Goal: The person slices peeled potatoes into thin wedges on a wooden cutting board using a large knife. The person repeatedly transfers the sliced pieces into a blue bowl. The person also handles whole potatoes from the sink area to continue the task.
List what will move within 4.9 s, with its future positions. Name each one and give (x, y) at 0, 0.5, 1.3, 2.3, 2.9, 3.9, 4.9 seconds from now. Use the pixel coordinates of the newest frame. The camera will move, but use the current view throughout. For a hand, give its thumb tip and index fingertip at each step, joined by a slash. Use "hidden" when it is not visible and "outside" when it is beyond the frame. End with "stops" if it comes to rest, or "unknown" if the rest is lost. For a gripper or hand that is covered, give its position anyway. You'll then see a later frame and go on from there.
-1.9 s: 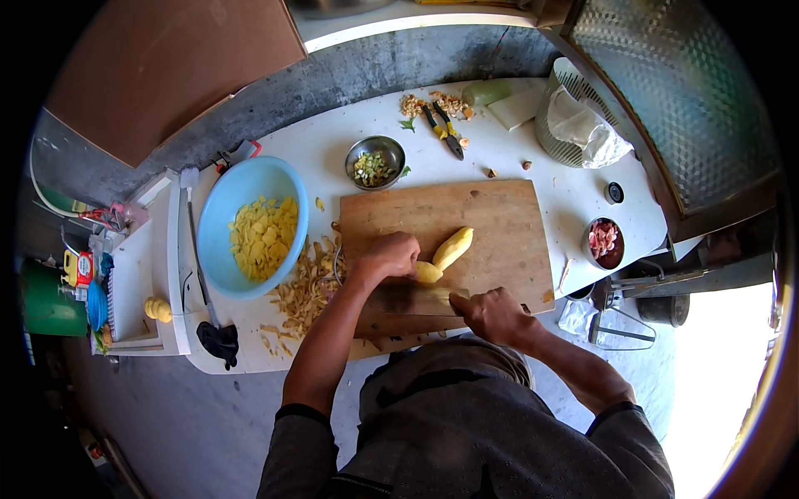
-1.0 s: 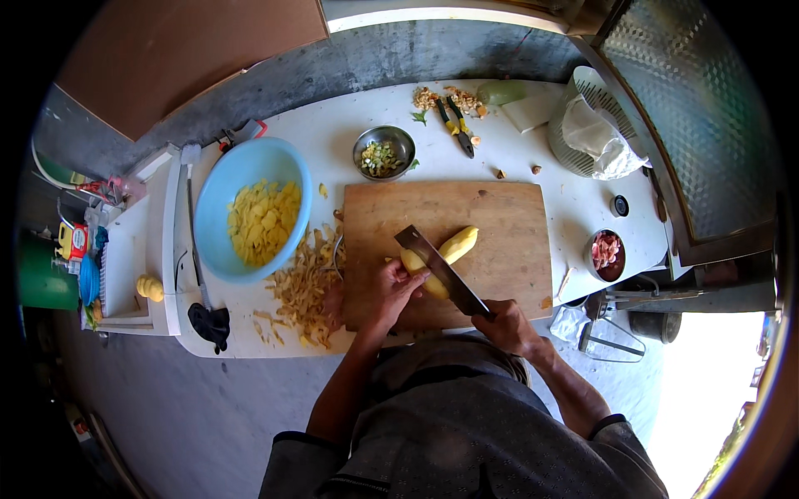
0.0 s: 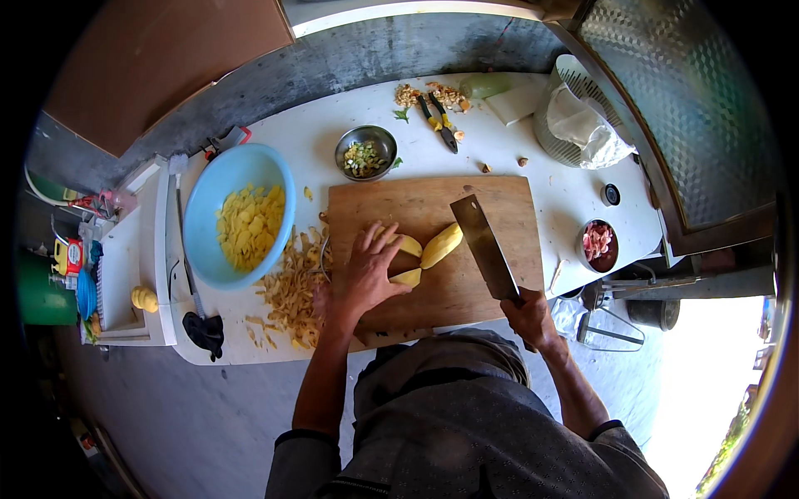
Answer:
large cleaver knife: (484, 246) (481, 247) (463, 265) (461, 265) (449, 303) (422, 274) (413, 264)
peeled potato half: (406, 261) (394, 263) (404, 244) (401, 249) (401, 248) (404, 276) (409, 280)
left hand: (406, 282)/(400, 239) (396, 280)/(387, 253) (411, 253)/(402, 229) (394, 256)/(395, 230) (403, 263)/(402, 230) (406, 292)/(397, 263) (406, 291)/(408, 272)
right hand: (506, 303)/(511, 309) (511, 292)/(508, 286) (499, 309)/(494, 305) (495, 309)/(494, 306) (502, 332)/(487, 318) (462, 311)/(461, 301) (454, 293)/(456, 297)

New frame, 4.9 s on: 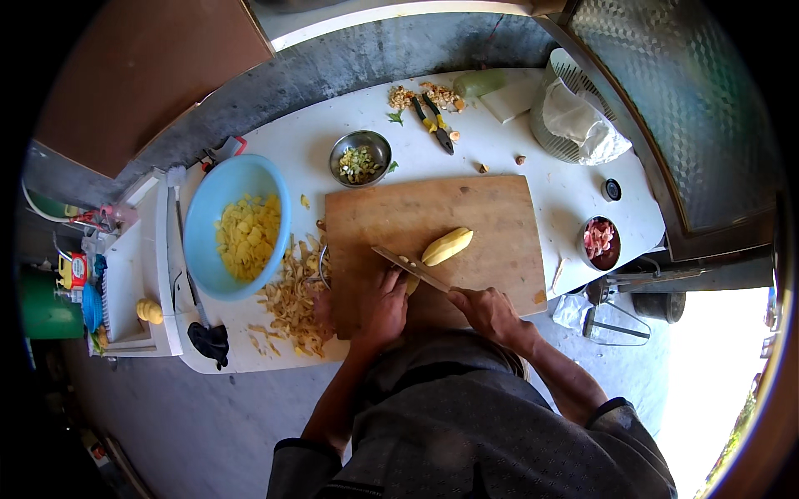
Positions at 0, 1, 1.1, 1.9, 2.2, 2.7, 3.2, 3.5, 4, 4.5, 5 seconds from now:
large cleaver knife: (411, 268) (406, 275) (405, 274) (407, 270) (408, 282) (405, 277) (408, 286) (403, 276) (401, 286) (404, 291) (400, 282)
peeled potato half: (408, 283) (407, 286) (408, 286) (407, 283) (407, 291) (407, 288) (406, 294) (405, 288) (403, 296) stops
right hand: (453, 296)/(456, 299) (450, 302)/(454, 304) (450, 302)/(454, 303) (455, 300)/(457, 305) (458, 309)/(458, 309) (453, 304)/(455, 306) (456, 314)/(456, 311) (448, 303)/(452, 305) (448, 312)/(453, 309) (452, 314)/(455, 316) (444, 309)/(450, 311)

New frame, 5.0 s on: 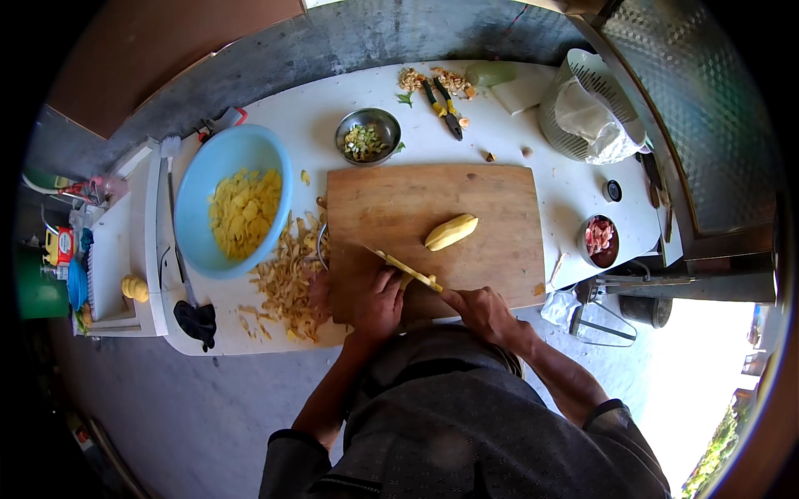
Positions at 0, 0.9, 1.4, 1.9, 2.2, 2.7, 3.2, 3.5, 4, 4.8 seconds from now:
large cleaver knife: (402, 267) (402, 274) (407, 275) (400, 272) (407, 277) (400, 272) (409, 284) (416, 289) (412, 274) (405, 274)
right hand: (447, 297)/(450, 299) (448, 301)/(452, 300) (453, 305)/(456, 305) (443, 299)/(449, 299) (455, 307)/(457, 308) (448, 301)/(452, 297) (460, 311)/(459, 309) (466, 314)/(464, 314) (456, 303)/(460, 305) (452, 302)/(457, 303)

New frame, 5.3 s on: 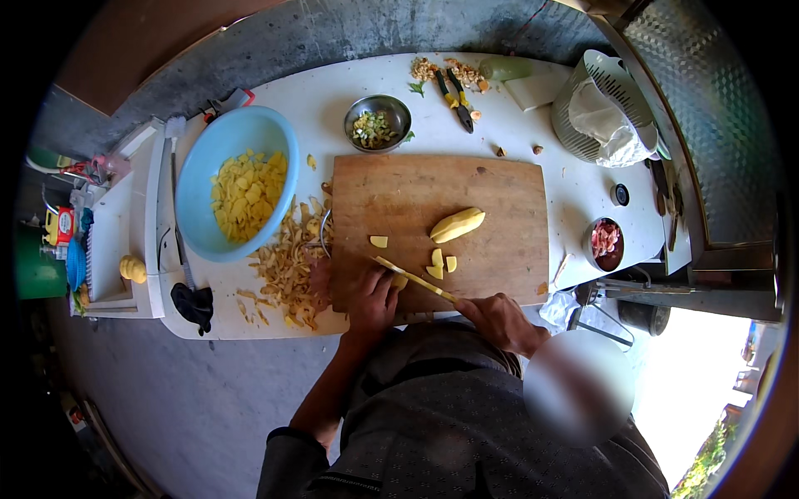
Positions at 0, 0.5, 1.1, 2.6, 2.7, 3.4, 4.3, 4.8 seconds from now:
large cleaver knife: (413, 278) (406, 268) (395, 265) (401, 277) (397, 276) (394, 276) (392, 276) (386, 263)
right hand: (462, 306)/(459, 303) (454, 298)/(459, 305) (442, 296)/(447, 294) (457, 304)/(450, 289) (449, 305)/(444, 296) (451, 310)/(447, 301) (450, 311)/(444, 299) (434, 293)/(433, 292)

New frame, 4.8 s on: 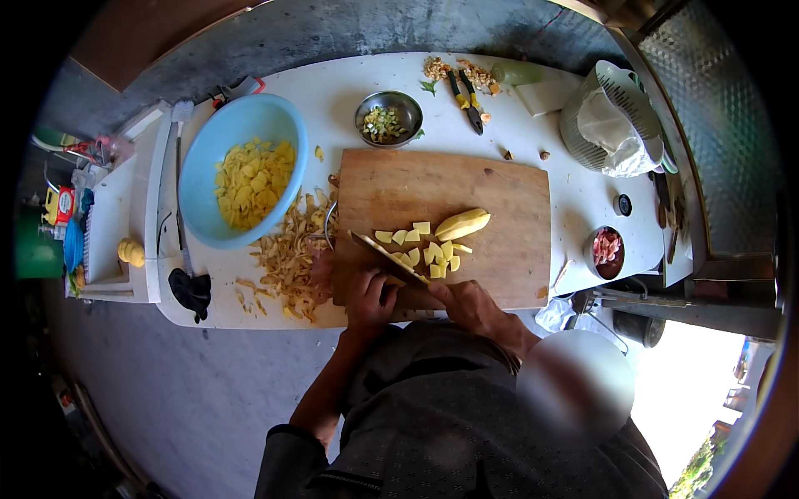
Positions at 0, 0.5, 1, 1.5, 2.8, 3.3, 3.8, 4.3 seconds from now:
large cleaver knife: (390, 258) (392, 272) (392, 269) (385, 272) (382, 266) (383, 231) (315, 184) (271, 161)
bunch of potato slices: hidden hidden hidden (385, 271) (383, 264) (386, 228) (322, 186) (265, 163)
left hand: (394, 288)/(386, 275) (394, 289)/(387, 277) (392, 289)/(386, 278) (390, 289)/(388, 280) (390, 290)/(388, 283) (405, 258)/(403, 253) (295, 226)/(287, 222) (245, 164)/(246, 151)
right hand: (437, 291)/(435, 290) (442, 308)/(438, 290) (448, 311)/(433, 288) (436, 304)/(427, 289) (428, 298)/(431, 302) (434, 271)/(434, 276) (378, 223)/(393, 195) (299, 182)/(308, 155)

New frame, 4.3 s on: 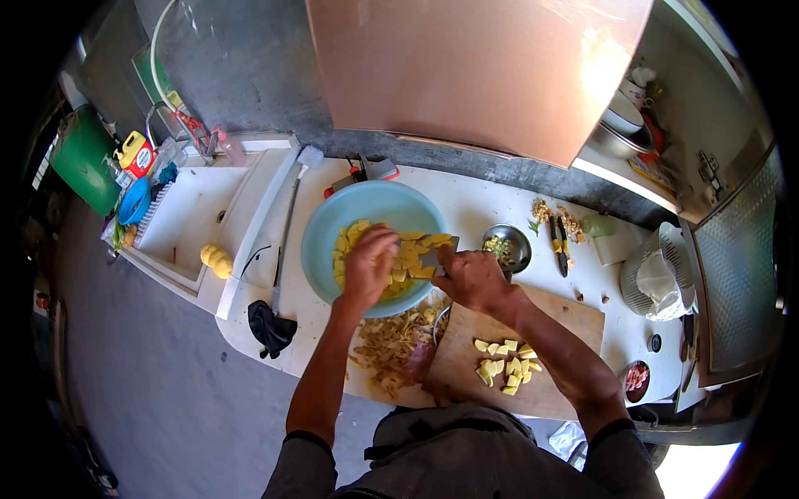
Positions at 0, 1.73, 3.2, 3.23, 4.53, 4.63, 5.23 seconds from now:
large cleaver knife: (415, 256) (423, 262) (563, 386) (562, 386) (519, 364) (518, 364) (511, 360)
peeled potato half: hidden hidden (546, 346) (547, 347) (496, 357) (497, 357) (504, 358)
pile of potato slices: (506, 364) (506, 364) (506, 364) (506, 364) (520, 351) stops
left hand: (390, 249)/(395, 238) (367, 258)/(369, 257) (530, 362)/(529, 334) (532, 360)/(531, 335) (481, 364)/(477, 351) (484, 368)/(480, 353) (490, 366)/(493, 350)
right hand: (435, 283)/(448, 263) (449, 293)/(459, 277) (560, 432)/(556, 431) (560, 433)/(557, 431) (541, 403)/(537, 404) (537, 404)/(535, 402) (536, 399)/(528, 395)

